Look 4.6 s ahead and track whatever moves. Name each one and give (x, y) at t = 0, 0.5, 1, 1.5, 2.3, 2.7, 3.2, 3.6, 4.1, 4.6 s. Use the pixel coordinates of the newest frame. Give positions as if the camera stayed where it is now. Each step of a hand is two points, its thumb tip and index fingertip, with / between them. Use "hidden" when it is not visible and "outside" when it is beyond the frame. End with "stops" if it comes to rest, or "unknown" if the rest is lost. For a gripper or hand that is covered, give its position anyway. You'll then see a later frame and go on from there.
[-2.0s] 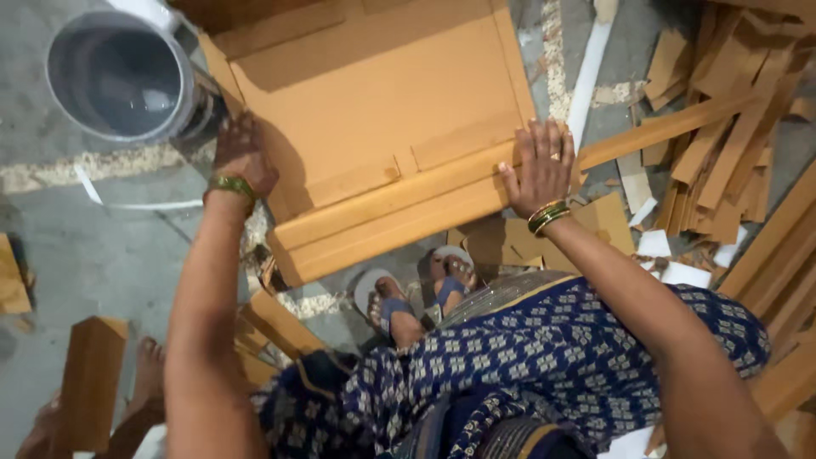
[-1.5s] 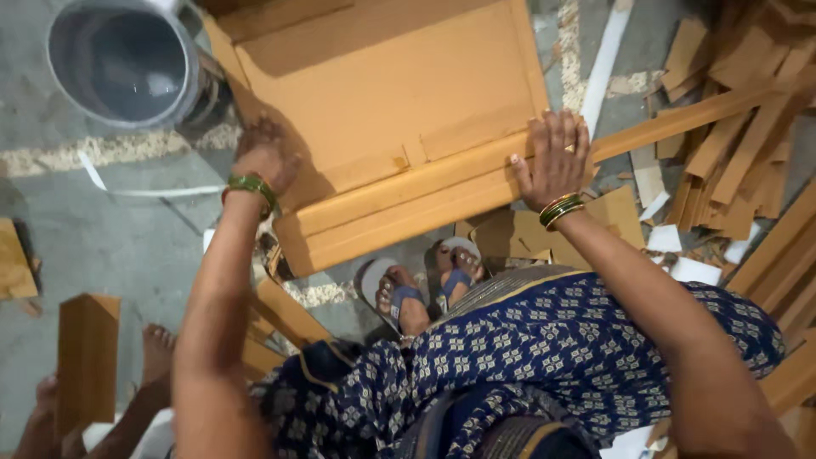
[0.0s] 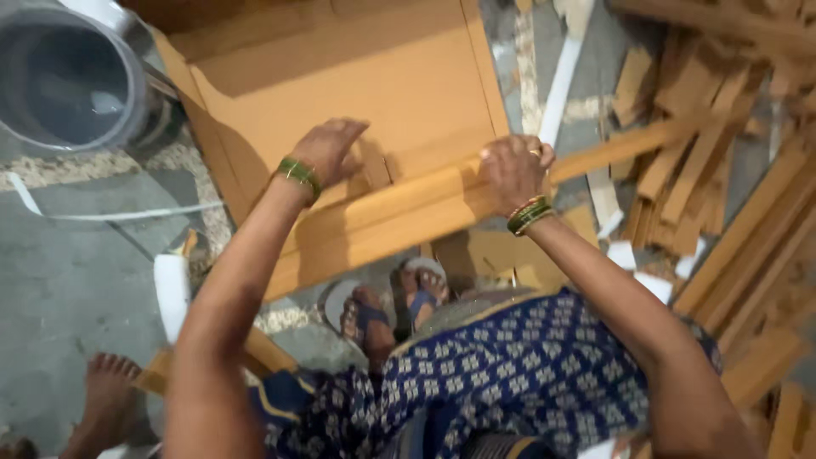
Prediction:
left hand: (358, 170)/(365, 121) (309, 219)/(310, 130) (301, 208)/(312, 139) (382, 184)/(367, 98) (425, 163)/(415, 128) (469, 147)/(450, 169) (535, 133)/(507, 143) (479, 158)/(446, 171) (306, 196)/(281, 219) (386, 165)/(367, 185)
right hand: (474, 166)/(490, 141) (411, 180)/(420, 163) (464, 158)/(473, 140) (473, 156)/(475, 139) (528, 126)/(524, 125) (520, 131)/(516, 119) (511, 137)/(517, 99) (512, 114)/(522, 86) stops

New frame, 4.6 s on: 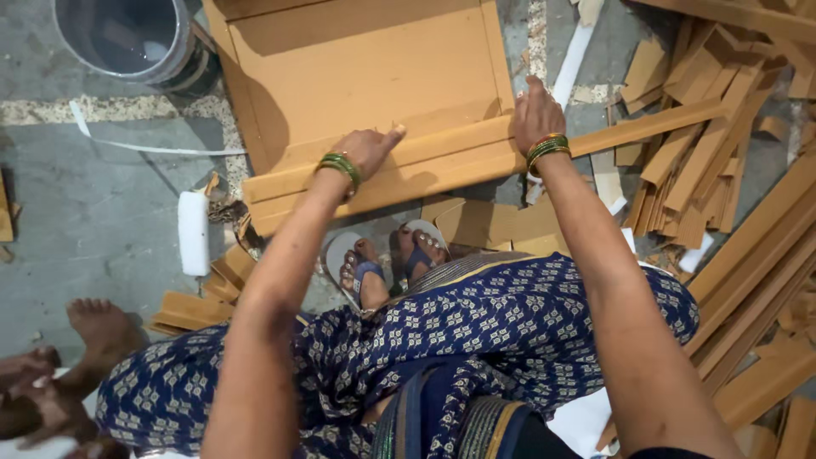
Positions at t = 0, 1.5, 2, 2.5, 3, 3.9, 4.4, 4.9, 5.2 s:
small thin white foam strip: hidden (29, 337) (29, 337) (29, 337) (29, 337) (113, 281) (94, 278) (162, 202) (158, 204)
left hand: (397, 132)/(378, 154) (387, 156)/(367, 116) (343, 156)/(319, 165) (407, 161)/(384, 137) (400, 161)/(392, 139) (133, 288)/(139, 274) (150, 257)/(148, 251) (168, 182)/(125, 177) (238, 161)/(215, 141)
right hand: (520, 92)/(530, 73) (525, 93)/(531, 79) (533, 94)/(536, 83) (535, 85)/(539, 79) (533, 86)/(544, 74) (541, 84)/(546, 87) (573, 135)/(585, 115) (642, 165)/(659, 142) (582, 137)/(601, 110)

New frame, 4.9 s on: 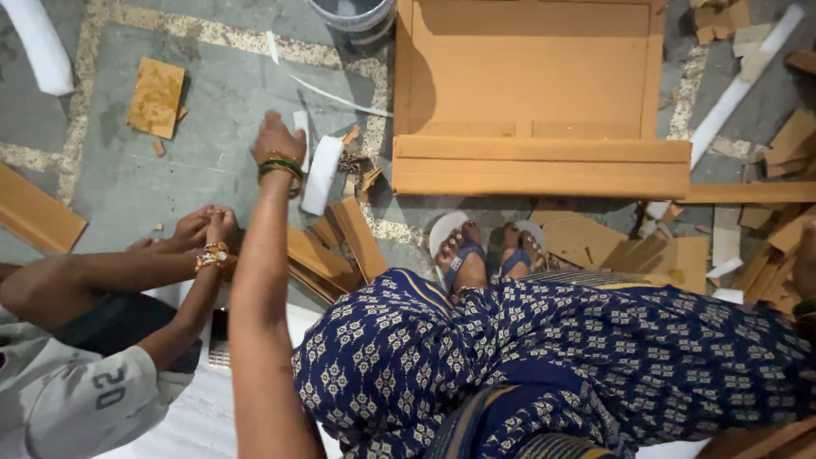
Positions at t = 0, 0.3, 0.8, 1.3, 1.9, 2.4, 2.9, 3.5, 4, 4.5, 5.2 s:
left hand: (303, 127)/(269, 113) (375, 123)/(358, 101) (482, 153)/(450, 115) (437, 198)/(424, 127) (326, 139)/(361, 113) (336, 139)/(380, 112) (338, 142)/(385, 115) (332, 137)/(381, 111) (333, 143)/(383, 116) (331, 137)/(378, 116) (449, 175)/(418, 132)
right hand: (763, 232)/(790, 213) (712, 186)/(741, 164) (563, 134)/(587, 108) (569, 130)/(582, 111) (551, 155)/(573, 114) (528, 171)/(550, 132) (528, 176)/(550, 135) (508, 206)/(509, 142) (510, 207)/(507, 147) (508, 208)/(509, 145) (586, 180)/(622, 137)

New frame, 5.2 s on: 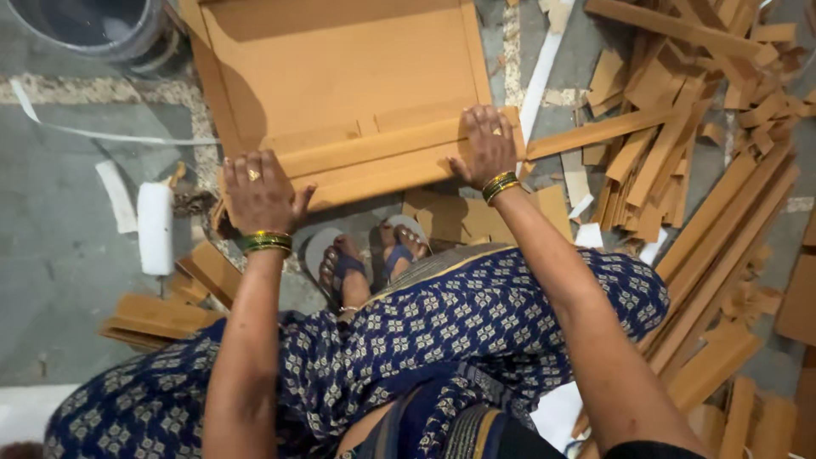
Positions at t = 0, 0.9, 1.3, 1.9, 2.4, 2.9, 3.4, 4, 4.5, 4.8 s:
left hand: (313, 186)/(262, 150) (428, 188)/(420, 126) (449, 168)/(448, 112) (432, 190)/(423, 110) (420, 192)/(398, 120) (366, 188)/(321, 154) (370, 191)/(326, 160) (392, 163)/(347, 162) (337, 173)/(294, 168) (331, 178)/(283, 174)
right hand: (449, 156)/(468, 108) (450, 182)/(450, 119) (484, 173)/(472, 114) (484, 163)/(480, 106) (492, 167)/(493, 108) (469, 102)/(488, 119) (465, 104)/(489, 123) (396, 132)/(426, 144) (334, 133)/(368, 149) (326, 143)/(365, 160)

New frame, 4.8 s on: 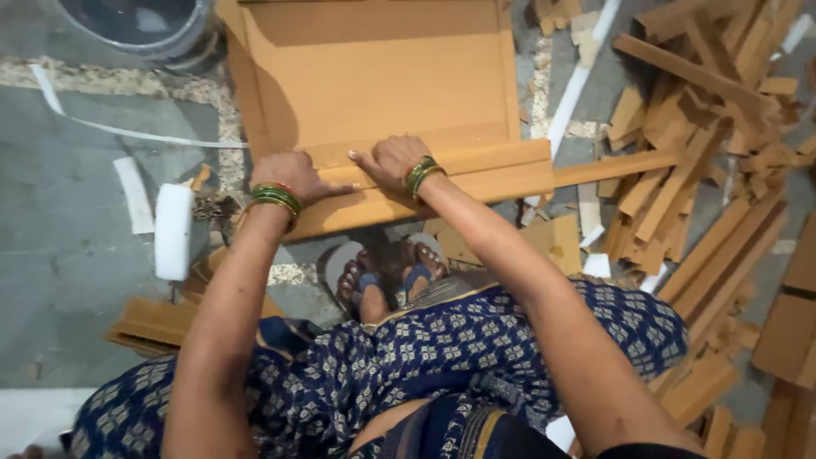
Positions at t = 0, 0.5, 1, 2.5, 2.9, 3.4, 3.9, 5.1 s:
left hand: (354, 190)/(302, 181) (343, 185)/(297, 167) (340, 185)/(292, 174) (464, 184)/(425, 154) (463, 177)/(421, 158) (464, 178)/(417, 164) (454, 174)/(406, 164) (376, 187)/(330, 178)
right hand: (352, 154)/(387, 173) (330, 147)/(355, 161) (318, 155)/(349, 177) (439, 140)/(463, 154) (461, 134)/(482, 149) (470, 137)/(493, 152) (465, 132)/(475, 145) (411, 147)/(436, 155)

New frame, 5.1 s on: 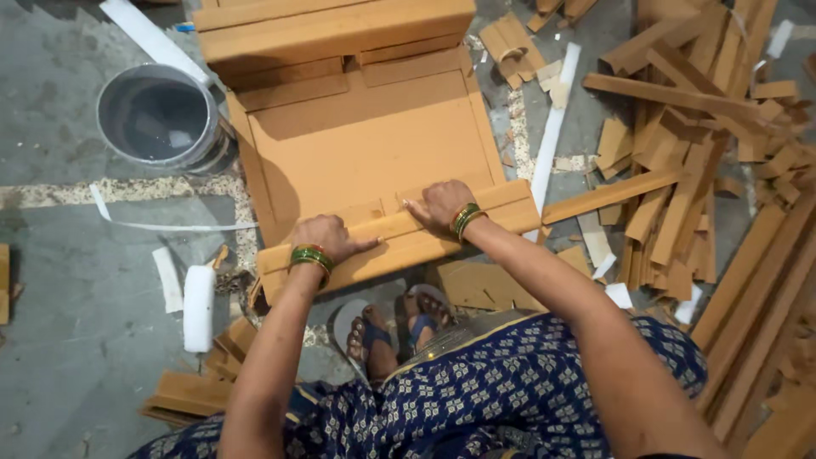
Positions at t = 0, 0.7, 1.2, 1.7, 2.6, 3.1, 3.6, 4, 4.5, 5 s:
left hand: (378, 245)/(338, 242) (335, 248)/(295, 252) (340, 244)/(299, 231) (356, 253)/(307, 238) (382, 243)/(338, 237) (403, 232)/(361, 228) (401, 235)/(361, 232) (476, 212)/(434, 210) (467, 208)/(434, 212) (328, 224)/(315, 172)
right hand: (408, 204)/(434, 208) (340, 222)/(369, 227) (346, 210)/(376, 212) (362, 211)/(391, 217) (409, 194)/(438, 203) (443, 185)/(472, 196) (444, 182)/(470, 193) (469, 185)/(492, 194) (463, 186)/(487, 193) (409, 105)/(431, 76)

